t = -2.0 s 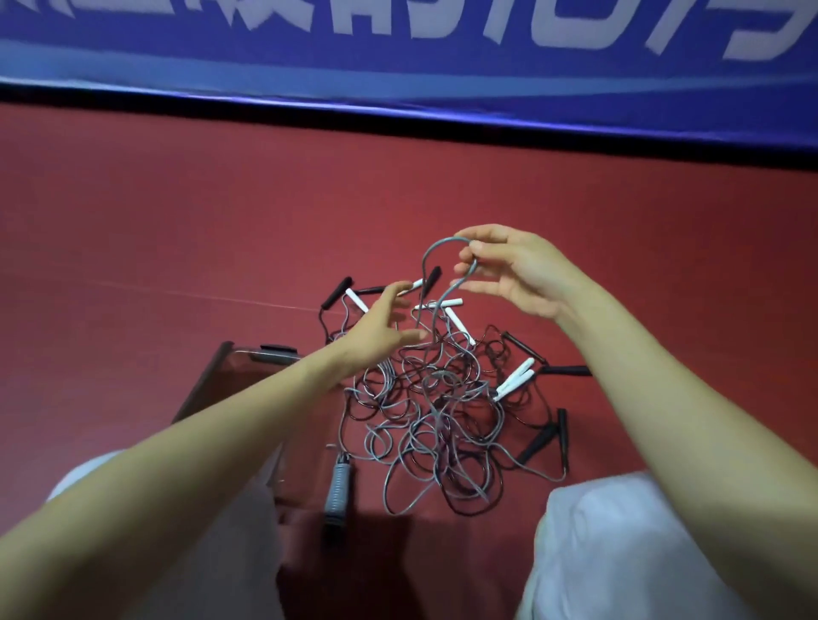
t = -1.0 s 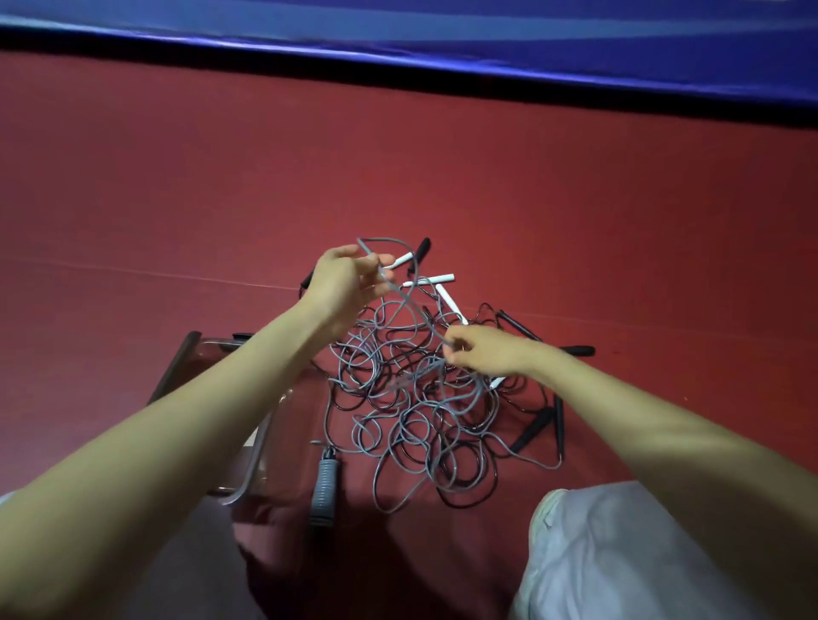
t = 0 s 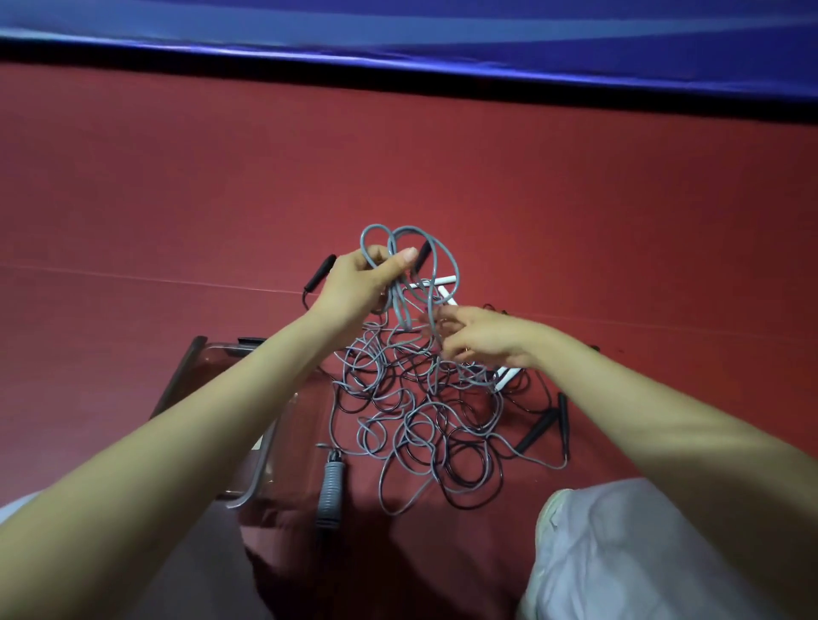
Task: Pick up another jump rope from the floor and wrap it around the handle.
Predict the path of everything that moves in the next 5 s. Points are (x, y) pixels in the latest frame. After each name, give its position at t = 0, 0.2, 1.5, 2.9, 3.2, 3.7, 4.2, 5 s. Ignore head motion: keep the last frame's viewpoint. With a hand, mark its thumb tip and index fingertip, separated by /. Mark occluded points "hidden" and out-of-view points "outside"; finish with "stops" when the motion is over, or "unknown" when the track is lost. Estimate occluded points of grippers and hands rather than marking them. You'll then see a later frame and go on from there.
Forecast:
gray jump rope with white handles: (412, 288) (396, 285) (422, 303) (438, 294) (454, 368) (444, 389) (439, 437) (508, 295)
left hand: (413, 252)/(402, 272) (380, 238)/(367, 259) (357, 295)/(365, 309) (390, 352)/(383, 319) (455, 380)/(458, 372) (436, 393)/(429, 404) (427, 436)/(426, 438) (397, 310)/(400, 288)
right hand: (439, 357)/(419, 329) (413, 347)/(416, 352) (498, 339)/(507, 344) (524, 331)/(532, 347) (461, 369)/(457, 380) (531, 408)/(511, 410) (509, 438)/(510, 421) (492, 289)/(498, 298)

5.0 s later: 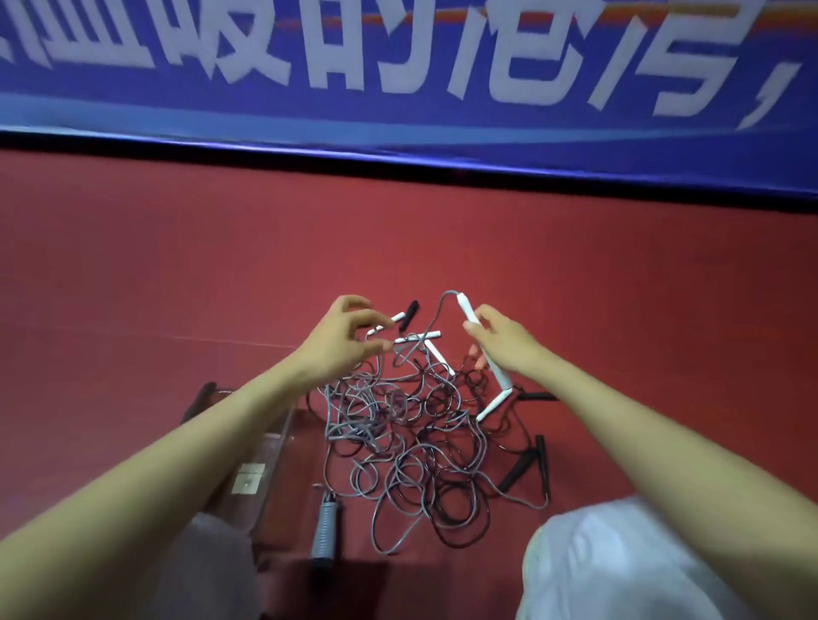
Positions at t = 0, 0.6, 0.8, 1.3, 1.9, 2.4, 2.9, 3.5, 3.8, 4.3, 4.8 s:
gray jump rope with white handles: (476, 327) (438, 326) (433, 308) (481, 296) (442, 285) (431, 313) (441, 327) (448, 284) (489, 265) (434, 290) (460, 282)
left hand: (391, 338)/(393, 323) (415, 361)/(405, 351) (395, 331)/(392, 315) (374, 362)/(366, 365) (418, 307)/(412, 319) (397, 335)/(399, 338) (342, 370)/(343, 365) (409, 300)/(406, 296) (391, 387)/(390, 389) (405, 289)/(406, 290) (415, 380)/(410, 381)
right hand: (464, 325)/(469, 332) (408, 312)/(403, 322) (409, 317)/(402, 325) (469, 297)/(470, 306) (426, 301)/(427, 306) (419, 326)/(416, 322) (449, 329)/(461, 333) (426, 287)/(419, 278) (469, 252)/(463, 243) (420, 302)/(413, 295) (458, 254)/(462, 255)

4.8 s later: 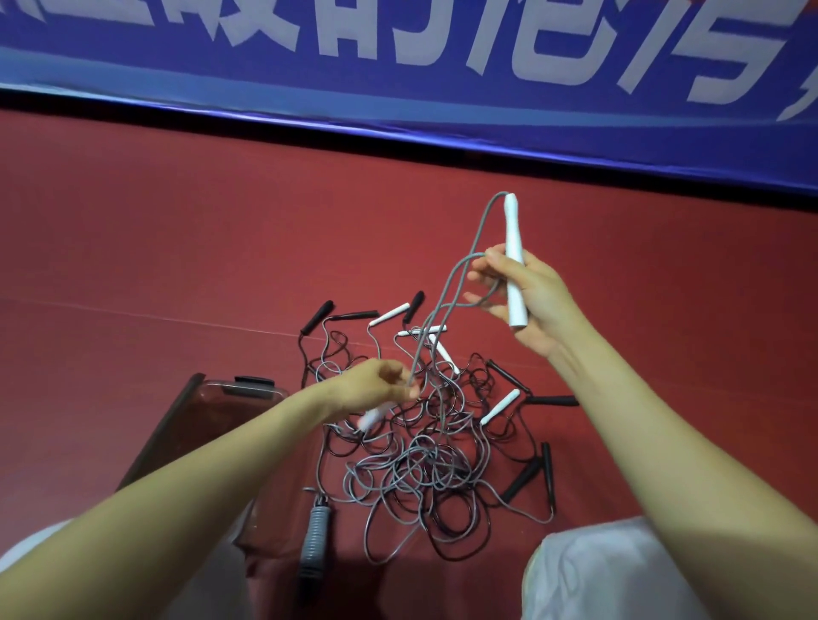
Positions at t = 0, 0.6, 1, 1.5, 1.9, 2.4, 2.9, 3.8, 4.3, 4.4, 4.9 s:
gray jump rope with white handles: (479, 288) (436, 330) (427, 339) (440, 336) (454, 338) (440, 325) (437, 330) (503, 242) (509, 254) (507, 256) (477, 265)
left hand: (421, 394)/(415, 396) (393, 299)/(395, 296) (390, 294)/(393, 296) (396, 275)/(385, 269) (412, 281)/(405, 304) (399, 281)/(389, 299) (397, 281)/(388, 304) (431, 307)/(437, 320) (464, 324)/(473, 351) (465, 328)/(472, 354) (452, 362)/(453, 352)
right hand: (479, 257)/(484, 258) (463, 301)/(460, 301) (411, 332)/(401, 336) (411, 331)/(403, 331) (439, 349)/(437, 342) (434, 339)/(444, 339) (417, 349)/(442, 350) (478, 252)/(487, 262) (497, 219)/(485, 238) (493, 221)/(480, 249) (438, 266)/(459, 280)

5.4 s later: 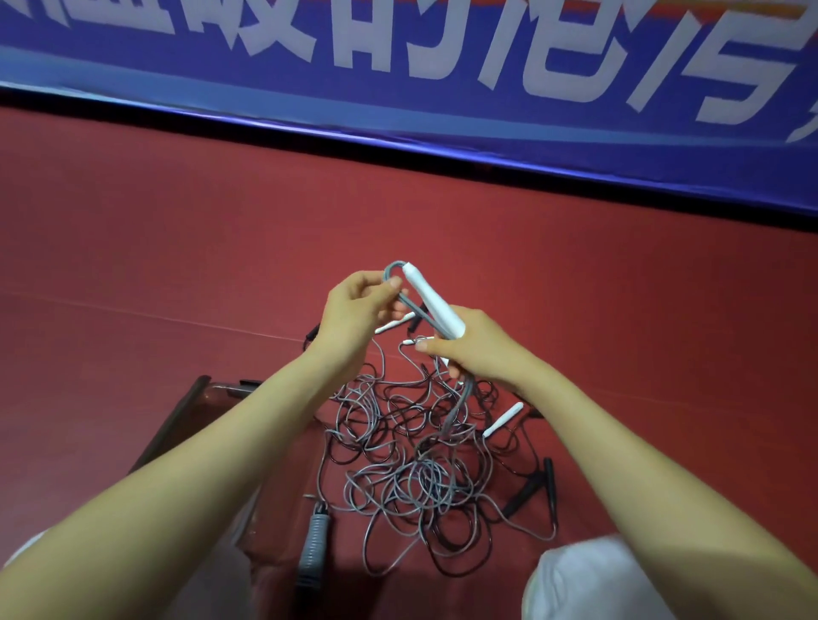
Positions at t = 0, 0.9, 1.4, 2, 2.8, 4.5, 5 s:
gray jump rope with white handles: (440, 313) (441, 315) (430, 330) (431, 318) (427, 334) (470, 265) (451, 334)
left hand: (398, 282)/(393, 280) (422, 305)/(414, 293) (423, 309)/(435, 310) (428, 300)/(436, 287) (428, 304)/(450, 304) (434, 322)/(433, 353) unknown
right hand: (415, 343)/(424, 327) (409, 342)/(417, 340) (398, 362)/(391, 352) (399, 337)/(385, 343) (408, 382)/(370, 369) (458, 281)/(451, 304) unknown

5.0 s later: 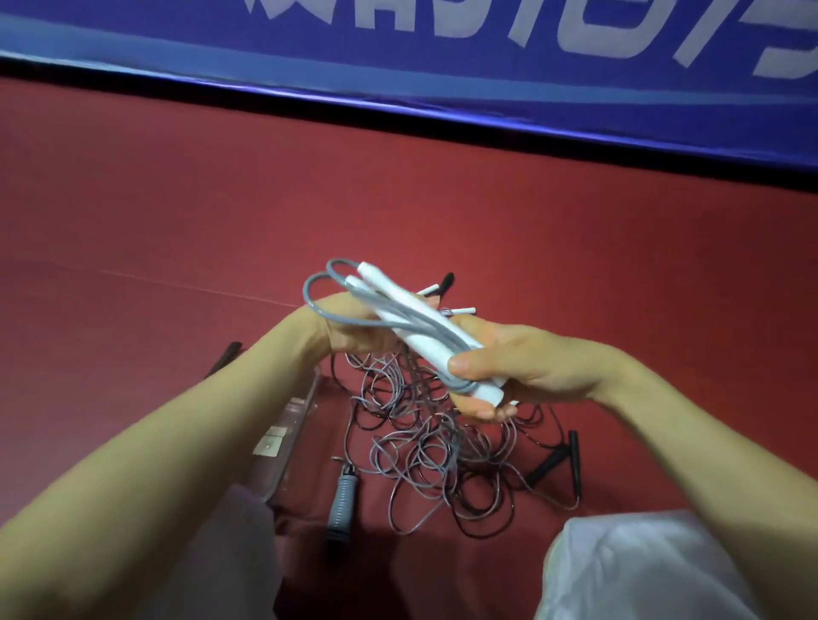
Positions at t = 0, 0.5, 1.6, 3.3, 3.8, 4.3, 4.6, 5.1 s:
gray jump rope with white handles: (483, 299) (464, 360) (464, 257) (445, 299) (445, 289) (450, 272) (436, 315) (461, 337)

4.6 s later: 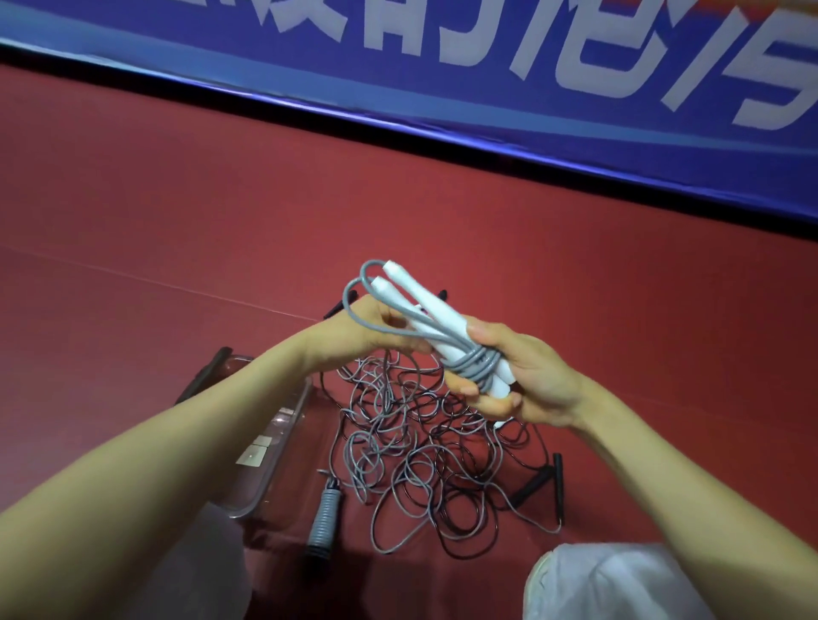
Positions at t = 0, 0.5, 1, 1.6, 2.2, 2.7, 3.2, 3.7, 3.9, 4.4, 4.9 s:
gray jump rope with white handles: (441, 332) (462, 355) (466, 360) (478, 301) (454, 300) (467, 290) (430, 339) (476, 314) (483, 295) (479, 288) (509, 266)
left hand: (424, 348)/(439, 331) (454, 345)/(452, 340) (444, 345)/(425, 347) (464, 320)/(454, 328) (472, 345)/(468, 323) (469, 325)/(431, 362) (404, 363)/(400, 347) (469, 329)/(476, 349) (462, 325)/(463, 333) (464, 321)/(459, 320) (452, 307)/(445, 351)
right hand: (457, 327)/(411, 331) (447, 368)/(457, 289) (481, 378)/(478, 338) (473, 317)/(495, 249) (455, 315)/(462, 274) (487, 286)/(478, 262) (456, 324)/(434, 298) (465, 328)/(494, 249) (470, 313)/(509, 235) (470, 305)/(503, 243) (529, 254)/(505, 248)

